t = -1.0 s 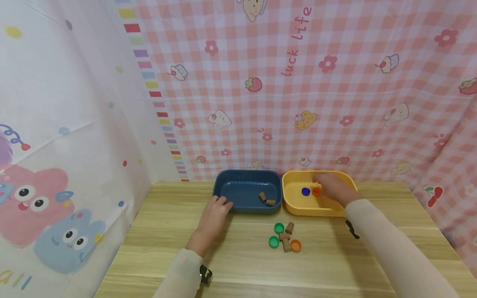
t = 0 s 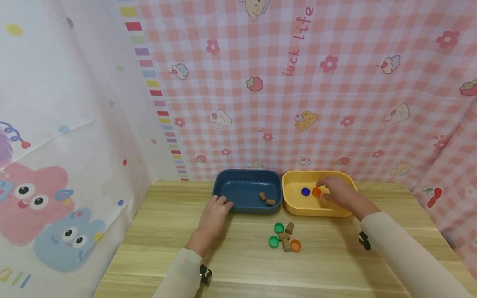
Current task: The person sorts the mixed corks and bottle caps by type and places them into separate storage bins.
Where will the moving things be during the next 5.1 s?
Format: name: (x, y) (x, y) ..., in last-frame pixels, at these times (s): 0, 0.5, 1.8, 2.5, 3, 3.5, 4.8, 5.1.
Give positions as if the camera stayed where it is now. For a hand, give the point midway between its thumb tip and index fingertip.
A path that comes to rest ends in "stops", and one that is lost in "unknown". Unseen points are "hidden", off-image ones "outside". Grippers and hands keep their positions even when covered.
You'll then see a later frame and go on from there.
right hand: (314, 190) (314, 196) (289, 236) (286, 242) (287, 242) (288, 243) (287, 243) (290, 239)

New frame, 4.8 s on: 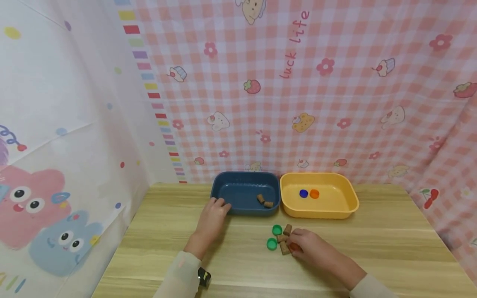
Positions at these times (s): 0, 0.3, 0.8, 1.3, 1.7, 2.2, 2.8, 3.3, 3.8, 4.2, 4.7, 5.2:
orange bottle cap: (294, 247) (297, 242) (304, 224) (313, 207) (319, 197) (324, 192) (327, 190) (327, 189) (324, 194) stops
right hand: (286, 245) (289, 241) (296, 224) (305, 208) (310, 198) (316, 192) (320, 190) (319, 189) (316, 190) (316, 190) (313, 191) (308, 199)

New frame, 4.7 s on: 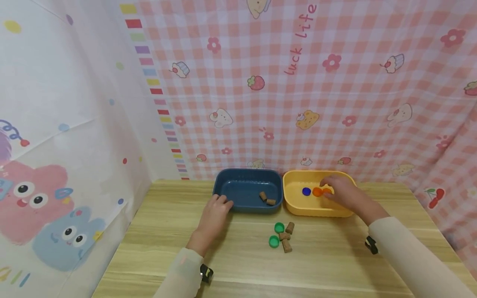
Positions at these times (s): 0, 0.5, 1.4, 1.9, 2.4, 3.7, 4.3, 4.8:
brown cork: (290, 227) (290, 227) (290, 227) (290, 227) (290, 228) (290, 228) (287, 217) (280, 197)
right hand: (317, 189) (311, 197) (289, 219) (284, 227) (285, 227) (285, 226) (281, 216) (276, 196)

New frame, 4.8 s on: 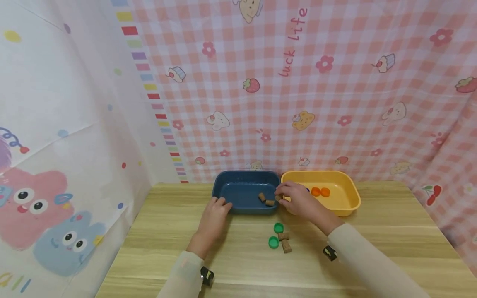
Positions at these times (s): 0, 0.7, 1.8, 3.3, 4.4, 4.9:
brown cork: (278, 198) (272, 189) (269, 192) (260, 189) stops
right hand: (274, 197) (268, 190) (265, 192) (277, 207) (275, 223) (273, 225)

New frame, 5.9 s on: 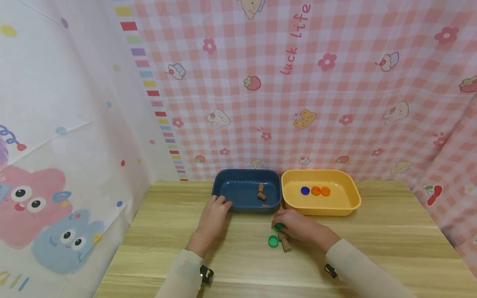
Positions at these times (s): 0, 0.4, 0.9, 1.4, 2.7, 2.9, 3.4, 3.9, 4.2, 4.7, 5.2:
green bottle cap: (279, 227) (279, 226) (285, 217) (295, 203) (306, 192) (306, 192) (306, 198) stops
right hand: (273, 224) (274, 223) (281, 216) (290, 204) (300, 192) (300, 192) (301, 194) (298, 190) (298, 189) (297, 197) (288, 215)

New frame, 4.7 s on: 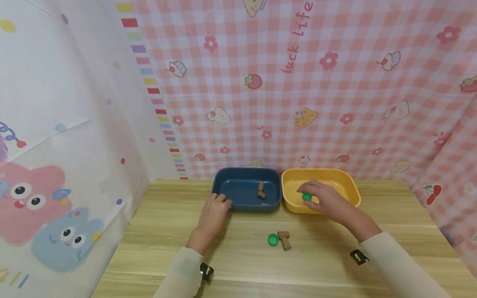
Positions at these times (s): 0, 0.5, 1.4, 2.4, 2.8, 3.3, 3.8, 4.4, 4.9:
brown cork: (283, 234) (283, 234) (283, 234) (283, 233) (283, 233) (283, 232) (283, 232) (282, 230) (280, 206)
right hand: (297, 196) (288, 214) (278, 234) (277, 230) (277, 230) (277, 230) (277, 229) (275, 227) (273, 207)

